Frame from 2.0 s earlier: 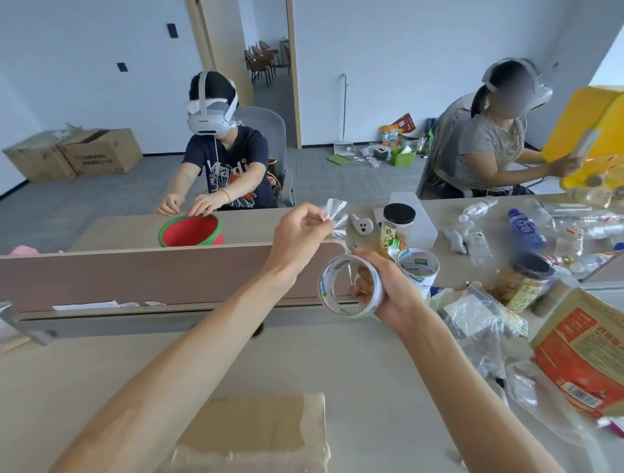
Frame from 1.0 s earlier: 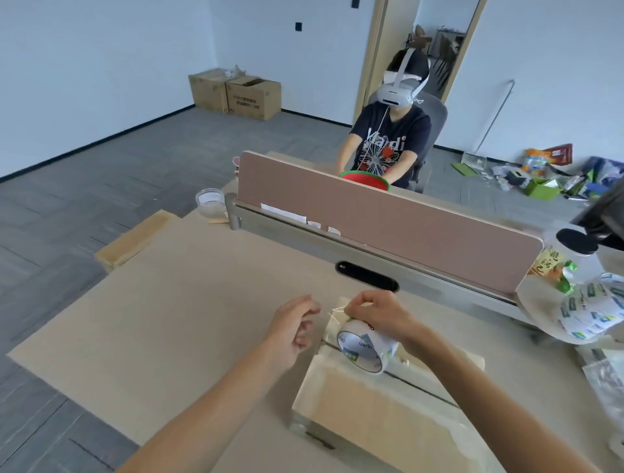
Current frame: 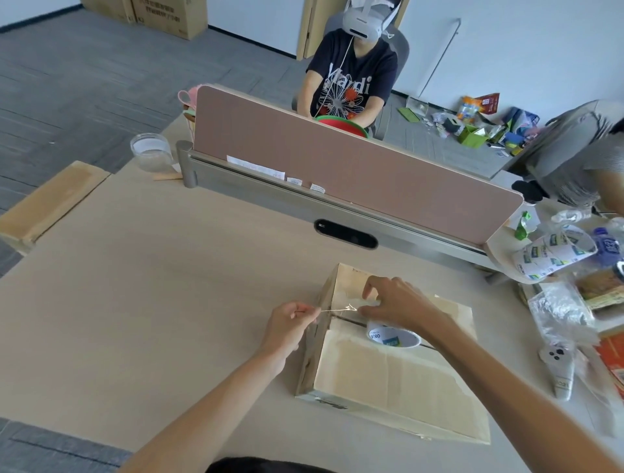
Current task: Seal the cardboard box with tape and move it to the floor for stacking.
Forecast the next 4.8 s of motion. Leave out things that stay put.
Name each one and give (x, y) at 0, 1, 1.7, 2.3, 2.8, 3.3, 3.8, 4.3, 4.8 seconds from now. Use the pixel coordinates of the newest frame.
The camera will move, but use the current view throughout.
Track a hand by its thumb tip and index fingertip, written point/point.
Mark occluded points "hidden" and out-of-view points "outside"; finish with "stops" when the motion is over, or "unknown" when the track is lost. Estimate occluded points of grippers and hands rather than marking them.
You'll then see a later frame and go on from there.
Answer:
roll of clear packing tape: (393, 333) (384, 333) (383, 334) (382, 335) (387, 329) (398, 328) (425, 337) (445, 341) (461, 346)
brown Pico cardboard box: (393, 356) (393, 356) (393, 356) (404, 361) (411, 369) (409, 361) (413, 365) stops
left hand: (318, 306)/(316, 314) (313, 312)/(312, 319) (319, 317)/(319, 308) (346, 339)/(343, 315) (359, 339)/(339, 293) (350, 335)/(348, 285) (375, 343)/(365, 287) (376, 342)/(369, 289) (394, 349)/(380, 285)
right hand: (359, 305)/(364, 293) (350, 308)/(355, 296) (349, 306)/(354, 293) (355, 303)/(354, 291) (382, 303)/(386, 316) (394, 307)/(417, 323) (420, 316)/(439, 334) (441, 318)/(462, 334) (471, 328)/(483, 347)

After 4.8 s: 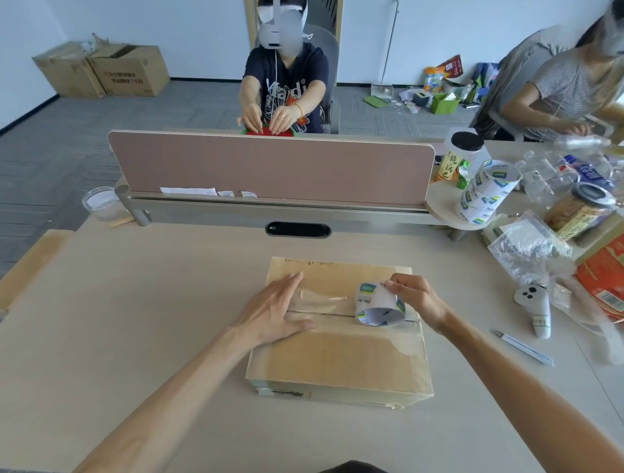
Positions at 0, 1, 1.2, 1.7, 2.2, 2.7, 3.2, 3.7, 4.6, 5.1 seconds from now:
roll of clear packing tape: (379, 304) (449, 317) (443, 318) (440, 326) (436, 325) (465, 325) (490, 336) (486, 340) (490, 344) (490, 344)
brown Pico cardboard box: (339, 332) (343, 330) (343, 329) (344, 330) (345, 330) (346, 326) (374, 325) (385, 324) stops
white utility knife: (524, 347) (524, 347) (524, 347) (524, 347) (524, 347) (524, 347) (524, 347) (524, 347) (527, 349) (475, 317)
left hand: (316, 323)/(300, 267) (315, 322)/(302, 270) (315, 323)/(302, 270) (314, 323)/(302, 271) (309, 312)/(312, 279) (419, 313)/(428, 289) (431, 313)/(413, 278) (426, 328)/(415, 275) (427, 334)/(415, 276) (420, 331)/(416, 276)
right hand: (383, 285)/(400, 300) (429, 300)/(448, 307) (428, 306)/(447, 313) (422, 312)/(443, 322) (422, 312)/(432, 318) (442, 308)/(438, 305) (445, 324)/(442, 325) (421, 324)/(434, 334) (519, 359)/(516, 341) (472, 321)/(467, 317)

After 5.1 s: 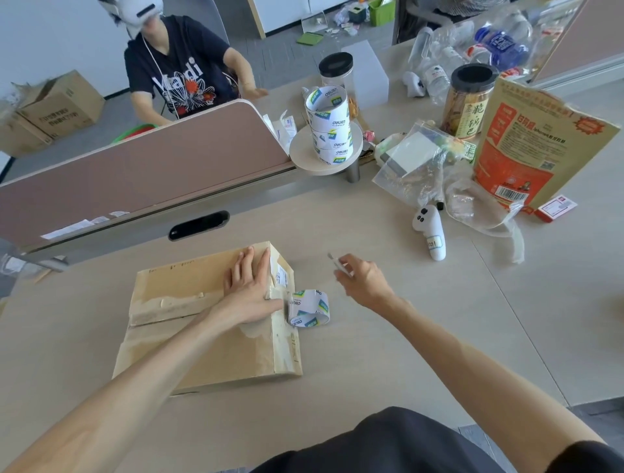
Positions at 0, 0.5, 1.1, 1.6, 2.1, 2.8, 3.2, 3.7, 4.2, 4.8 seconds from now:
roll of clear packing tape: (309, 308) (309, 308) (309, 308) (309, 308) (309, 308) (309, 308) (300, 305) (304, 304) (341, 300) (307, 273)
brown Pico cardboard box: (212, 317) (210, 319) (209, 321) (208, 319) (207, 319) (211, 320) (209, 320) (209, 321) (209, 320) (232, 306)
white utility knife: (342, 267) (301, 293) (297, 303) (297, 309) (295, 325) (350, 299) (376, 287) stops
left hand: (278, 302)/(266, 248) (259, 263)/(265, 251) (258, 267)/(264, 249) (257, 267)/(264, 249) (257, 268)/(263, 249) (257, 268)/(263, 250) (257, 268)/(263, 250) (258, 267)/(263, 248) (277, 307)/(267, 244) (264, 241)/(275, 244)
right hand: (339, 272)/(340, 268) (300, 294)/(299, 302) (298, 303)/(298, 315) (296, 309)/(299, 321) (304, 325)/(308, 333) (343, 276)/(346, 269) (285, 297)/(286, 293) (286, 297)/(287, 298) (326, 291)/(325, 292) (304, 247)/(302, 251)

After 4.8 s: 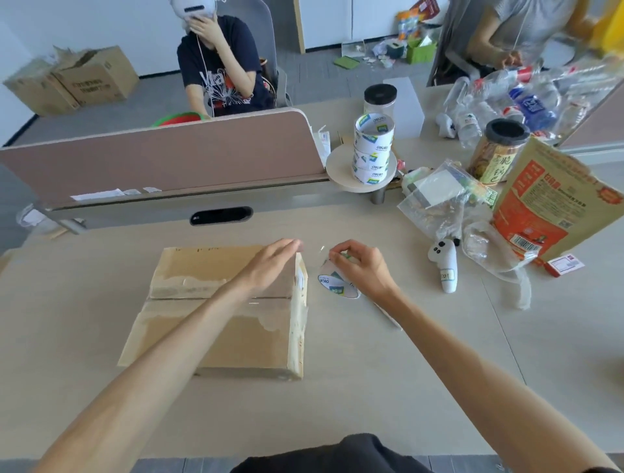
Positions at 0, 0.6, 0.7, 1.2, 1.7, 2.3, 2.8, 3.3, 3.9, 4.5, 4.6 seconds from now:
roll of clear packing tape: (339, 278) (261, 184) (255, 167) (287, 158) (294, 166) stops
brown Pico cardboard box: (222, 310) (222, 310) (222, 310) (222, 310) (222, 310) (222, 310) (222, 310) (222, 310) (252, 302) stops
left hand: (299, 242)/(306, 247) (242, 165)/(241, 172) (236, 147)/(236, 155) (275, 96)/(268, 103) (291, 100)/(280, 103) (284, 104)/(261, 81) (236, 208)/(245, 184) (164, 319)/(171, 297) (152, 382)/(141, 342) (170, 377)/(166, 362) (170, 376)/(166, 362)
right hand: (334, 254)/(332, 257) (260, 173)/(285, 132) (252, 152)/(270, 129) (289, 137)/(297, 128) (298, 145)/(306, 141) (303, 152)/(316, 151) (291, 181)/(290, 179) (252, 280)/(250, 274) (247, 376)/(297, 332) (261, 376)/(272, 354) (260, 375)/(272, 353)

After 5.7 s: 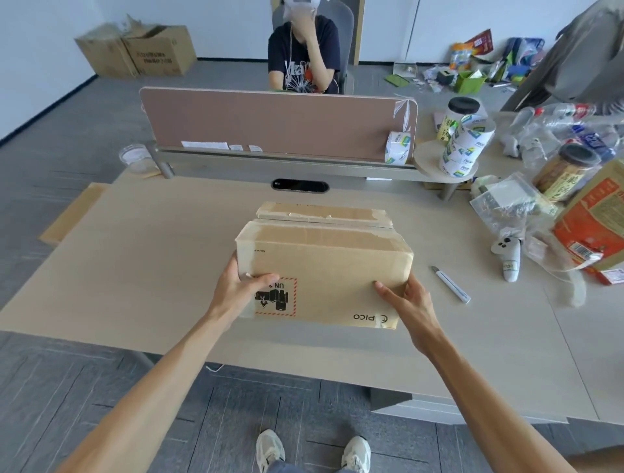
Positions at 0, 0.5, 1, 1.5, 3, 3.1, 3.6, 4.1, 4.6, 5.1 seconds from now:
brown Pico cardboard box: (324, 265) (264, 221) (111, 229) outside outside outside outside (24, 166) (54, 200) (87, 227)
left hand: (279, 278)/(260, 250) (205, 264)/(167, 232) outside outside outside outside outside outside outside (35, 156)/(52, 148)
right hand: (377, 283)/(382, 271) (332, 237)/(333, 220) (122, 223)/(126, 200) outside outside outside outside outside outside outside

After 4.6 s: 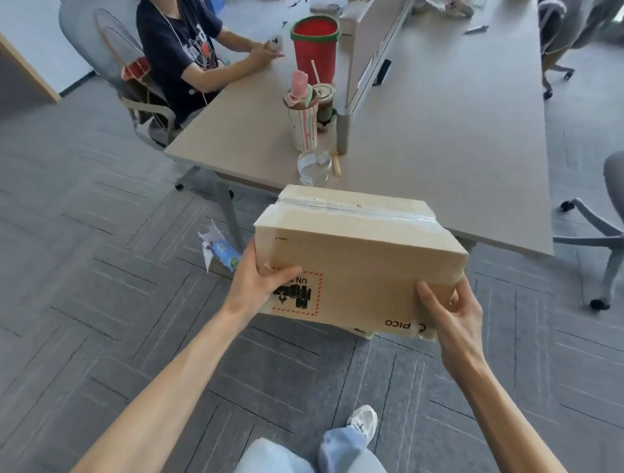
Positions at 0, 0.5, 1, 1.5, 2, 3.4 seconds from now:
brown Pico cardboard box: (358, 261) (348, 244) (352, 241) (353, 245) (351, 247) (357, 251)
left hand: (302, 271)/(278, 240) (302, 257)/(293, 232) (307, 265)/(297, 237) (308, 271)/(296, 237) (303, 272)/(295, 247) (306, 281)/(297, 261)
right hand: (422, 286)/(432, 264) (378, 286)/(398, 273) (381, 286)/(403, 274) (387, 302)/(406, 281) (381, 298)/(393, 289) (382, 305)/(408, 282)

